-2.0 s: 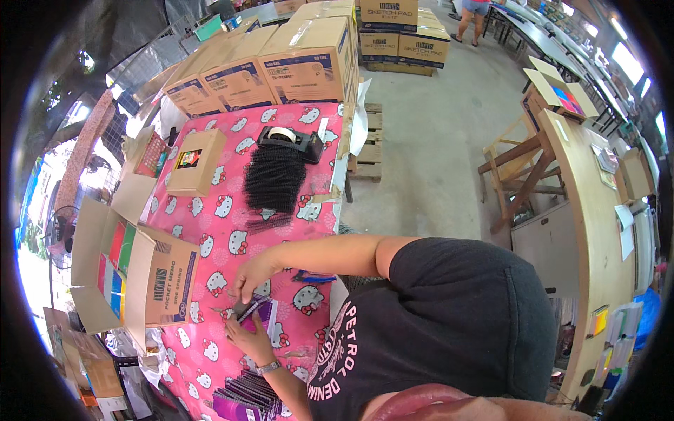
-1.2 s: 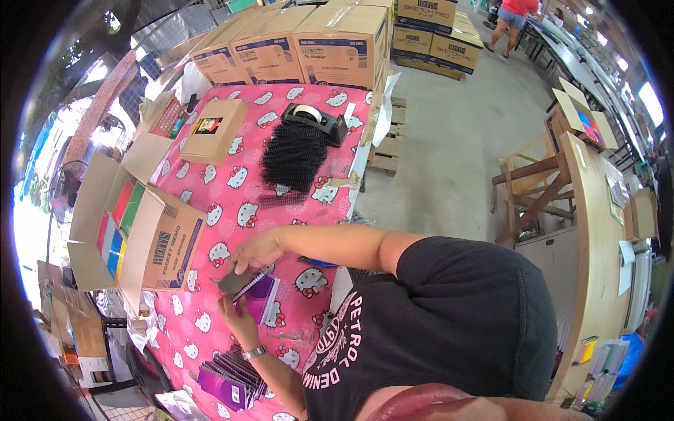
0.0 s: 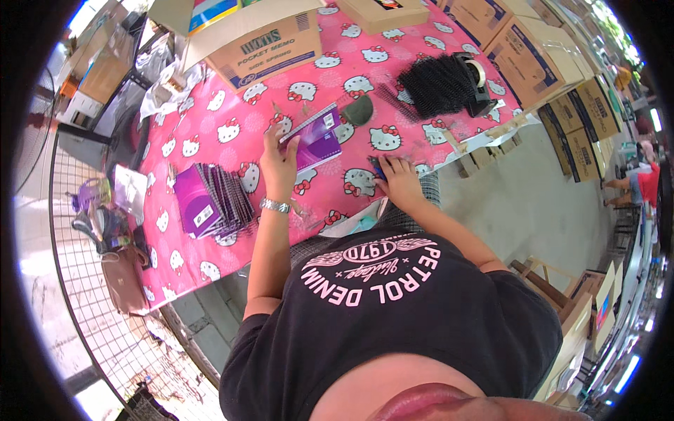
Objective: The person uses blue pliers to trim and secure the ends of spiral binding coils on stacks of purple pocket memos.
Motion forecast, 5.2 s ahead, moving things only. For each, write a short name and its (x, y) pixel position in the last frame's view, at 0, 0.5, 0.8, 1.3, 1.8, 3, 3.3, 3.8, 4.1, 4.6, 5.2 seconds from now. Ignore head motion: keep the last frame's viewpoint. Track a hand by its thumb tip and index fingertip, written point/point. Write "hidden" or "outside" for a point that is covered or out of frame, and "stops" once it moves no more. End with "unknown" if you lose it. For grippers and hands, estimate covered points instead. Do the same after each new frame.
blue-handled pliers: (378, 168) (315, 157) (318, 154) (329, 154) (377, 167) (378, 166) (377, 165) (378, 164) (336, 151) (337, 160) (341, 173)
purple pocket memo: (313, 128) (310, 124) (295, 119) (295, 124) (294, 125) (289, 124) (292, 124) (289, 125) (295, 126) (310, 121) (316, 132)
left hand: (288, 136)/(284, 132) (288, 138)/(282, 139) (279, 137)/(276, 141) (279, 138)/(274, 136) (280, 140)/(269, 133) (273, 143)/(265, 138) (277, 142)/(270, 130) (274, 144)/(266, 136) (283, 147)/(277, 145) (294, 151)/(289, 143) (291, 165)/(295, 146)
right hand: (378, 179)/(382, 157) (317, 171)/(314, 141) (311, 170)/(308, 141) (324, 170)/(321, 141) (370, 179)/(370, 155) (370, 180)/(369, 154) (370, 180)/(368, 155) (371, 175)/(372, 150) (332, 166)/(332, 140) (330, 177)/(324, 148) (335, 185)/(325, 162)

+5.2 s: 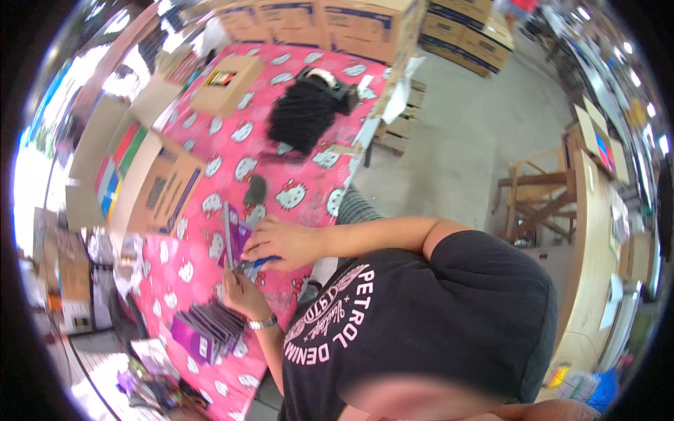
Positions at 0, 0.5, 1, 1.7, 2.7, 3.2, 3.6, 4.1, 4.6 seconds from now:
blue-handled pliers: (260, 261) (262, 265) (264, 274) (308, 203) stops
purple pocket memo: (234, 236) (233, 243) (213, 261) (188, 338) stops
purple pocket memo: (241, 253) (241, 253) (241, 253) (241, 253) (243, 238) (240, 247) stops
left hand: (234, 273)/(225, 260) (243, 278)/(229, 266) (225, 296)/(211, 289) (220, 294)/(208, 290) (236, 230)/(219, 237) (237, 238)/(229, 242) (243, 237)/(232, 242) (242, 245)/(230, 238) (241, 244)/(234, 240)
right hand: (267, 270)/(245, 260) (268, 275)/(243, 266) (256, 271)/(247, 272) (284, 154)/(285, 145) (249, 221)/(238, 216) (239, 239)/(233, 239) (243, 239)/(237, 237) (247, 243)/(237, 235) (244, 231)/(235, 222)

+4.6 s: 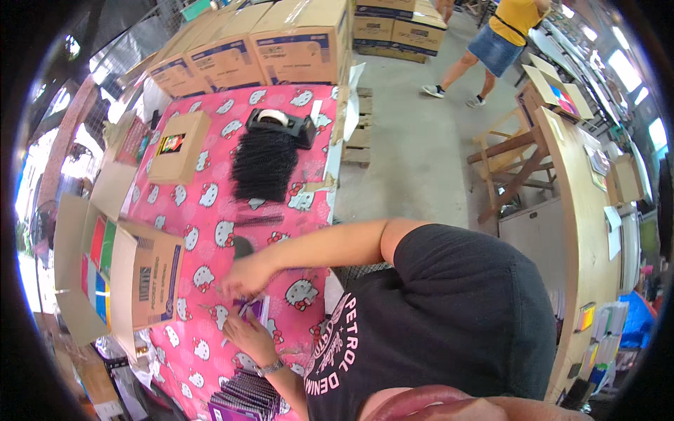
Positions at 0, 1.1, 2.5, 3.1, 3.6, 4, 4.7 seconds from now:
blue-handled pliers: (297, 248) (297, 248) (297, 248) (294, 275) (254, 331) (244, 331) hidden
dark green rubber pad: (242, 247) (240, 288) (220, 290) (239, 263) stops
purple pocket memo: (246, 313) (247, 309) (249, 308) (241, 308) (236, 302) (232, 303) (228, 298)
black spiral coil: hidden (257, 296) (241, 307) (228, 306) (229, 306) (226, 308) (220, 299)
left hand: (247, 312)/(238, 309) (256, 308)/(239, 312) (241, 321)/(232, 322) (233, 326)/(228, 327) (240, 330)/(230, 329) (239, 337)/(228, 333) (238, 331)/(228, 327)
right hand: (245, 297)/(232, 290) (243, 293)/(233, 300) (237, 289)/(227, 285) (297, 287)/(280, 277) (257, 336)/(239, 332) (255, 335)/(246, 331) (256, 333)/(251, 327)

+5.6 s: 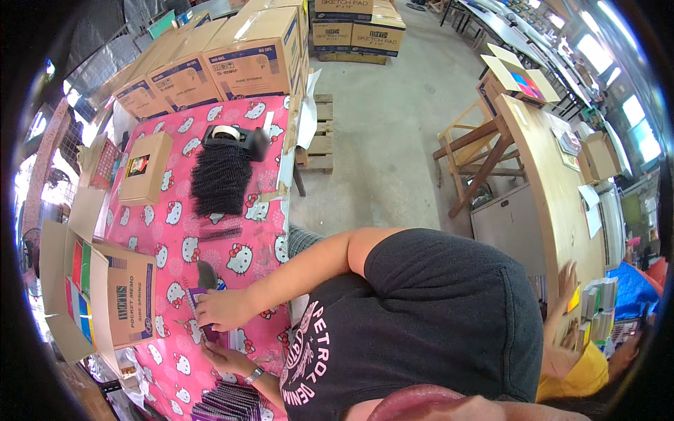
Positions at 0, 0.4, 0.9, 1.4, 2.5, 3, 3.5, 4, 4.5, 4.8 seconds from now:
blue-handled pliers: hidden hidden (219, 325) (222, 329) (256, 271) stops
purple pocket memo: (201, 310) (198, 311) (208, 301) (204, 304) outside stops
purple pocket memo: (212, 339) (212, 339) (212, 339) (212, 339) (212, 339) (210, 329) (209, 328) (208, 326) (208, 327) (211, 320)
black spiral coil: hidden hidden hidden hidden (216, 234) (209, 227) (209, 298) (204, 307) (206, 309) (210, 309)
left hand: (207, 343)/(201, 339) (205, 345)/(199, 343) (217, 332)/(208, 330) (217, 331)/(206, 328) outside (228, 329)/(215, 326) (211, 324)/(203, 321) (210, 317)/(203, 321) (215, 312)/(205, 310) (215, 313)/(208, 310)
right hand: (218, 331)/(204, 327) (218, 330)/(202, 324) (225, 329)/(212, 320) (227, 329)/(221, 324) (237, 259)/(231, 252) (213, 224)/(211, 218) (213, 297)/(205, 300) (210, 299)/(203, 303) (213, 306)/(200, 304) (206, 285)/(203, 274)

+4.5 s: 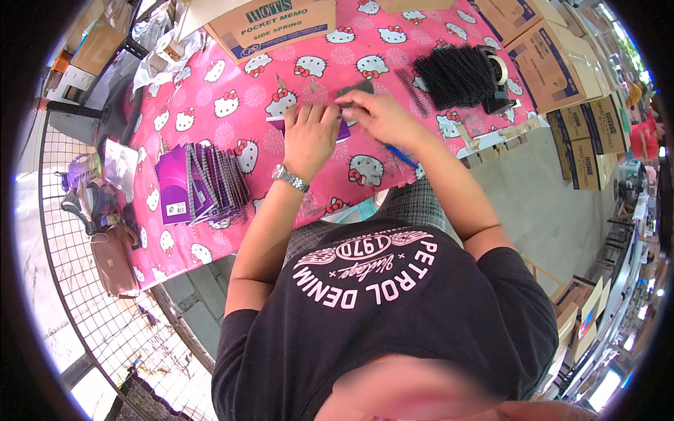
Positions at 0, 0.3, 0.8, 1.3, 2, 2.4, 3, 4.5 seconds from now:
blue-handled pliers: (400, 156) (400, 156) (400, 156) (400, 156) (400, 156) (400, 156) (388, 137) (361, 140)
dark green rubber pad: (360, 89) (354, 98) (349, 108) (345, 118) (351, 107) (333, 103) (369, 90) (369, 90)
purple pocket memo: (321, 121) (329, 122) (328, 128) (320, 133) (325, 134) (323, 134) (324, 116) (276, 110)
black spiral coil: (345, 112) (342, 115) (338, 121) (337, 122) (337, 124) (333, 122) (321, 103) (268, 118)
left hand: (335, 121)/(332, 109) (333, 121)/(332, 111) (330, 129)/(318, 114) (331, 138)/(317, 116) (320, 134)/(310, 115) (314, 134)/(305, 118) (298, 128)/(294, 120) (258, 139)/(247, 130)
right hand: (347, 117)/(340, 101) (347, 96)/(353, 88) (355, 111)/(334, 102) (355, 129)/(334, 119) (359, 122)/(333, 114) (342, 123)/(318, 114) (382, 145)/(390, 116) (355, 141)/(352, 130)

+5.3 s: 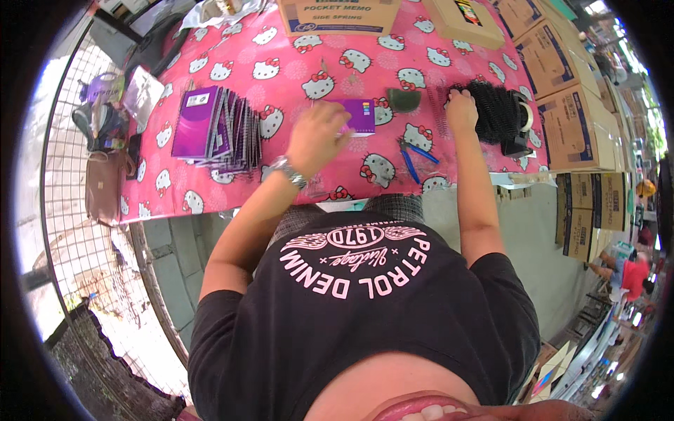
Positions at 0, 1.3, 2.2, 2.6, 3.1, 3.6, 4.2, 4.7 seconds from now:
dark green rubber pad: (403, 99) (403, 99) (397, 103) (377, 106) (394, 107) (366, 99) (357, 95) (397, 106)
black spiral coil: (447, 111) (378, 103) (381, 104) (372, 116) (369, 115) (358, 107) (353, 105) (358, 96)
left hand: (340, 130)/(341, 114) (361, 109)/(357, 100) (365, 119)/(365, 108) (363, 122)/(356, 106) (364, 125)/(356, 105) (350, 113)/(346, 97) (343, 109)/(339, 94) (340, 104)/(333, 95)
right hand: (450, 94)/(451, 93) (385, 114)/(378, 101) (395, 101)/(407, 91) (390, 113)/(376, 102) (395, 115)/(375, 105) (381, 106)/(366, 98) (370, 99)/(354, 90) (402, 100)/(405, 88)

